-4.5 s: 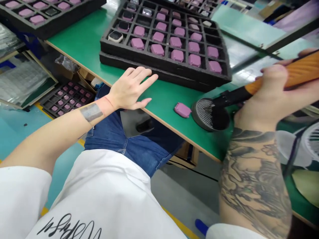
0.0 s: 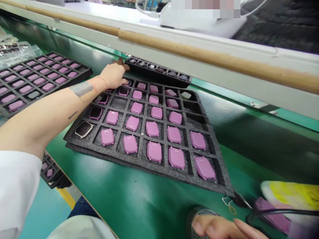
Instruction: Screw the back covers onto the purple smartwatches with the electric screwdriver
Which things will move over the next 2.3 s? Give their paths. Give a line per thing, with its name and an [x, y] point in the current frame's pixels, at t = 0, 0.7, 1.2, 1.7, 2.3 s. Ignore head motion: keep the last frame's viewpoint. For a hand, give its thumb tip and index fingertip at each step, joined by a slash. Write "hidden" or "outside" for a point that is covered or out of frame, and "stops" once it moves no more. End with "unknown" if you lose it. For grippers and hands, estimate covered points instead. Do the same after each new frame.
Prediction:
purple smartwatch: [112, 117] [113, 117] [164, 236] outside outside
left hand: [130, 81]/[130, 73] [114, 120]/[119, 114] outside outside outside

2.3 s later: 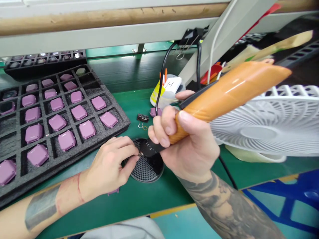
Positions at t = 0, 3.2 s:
purple smartwatch: [114, 191] [106, 182]
left hand: [136, 153]/[138, 161] [121, 185]/[125, 162]

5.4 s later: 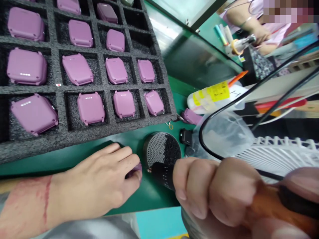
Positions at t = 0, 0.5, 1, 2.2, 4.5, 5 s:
orange electric screwdriver: [249, 199] [304, 197] hidden hidden hidden hidden
left hand: [128, 179]/[137, 174] [133, 178]/[134, 178] [133, 183]/[137, 178] [125, 181]/[143, 175] [130, 181]/[135, 177] [136, 179]/[128, 181]

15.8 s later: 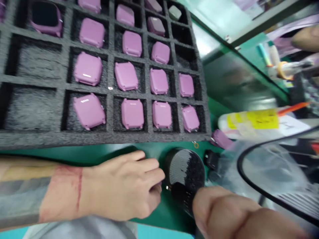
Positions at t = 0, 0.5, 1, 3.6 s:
purple smartwatch: [156, 188] [151, 187] [136, 177] hidden
left hand: [154, 189]/[147, 189] [154, 190]/[145, 190] [144, 189]/[155, 189] [150, 194]/[149, 192]

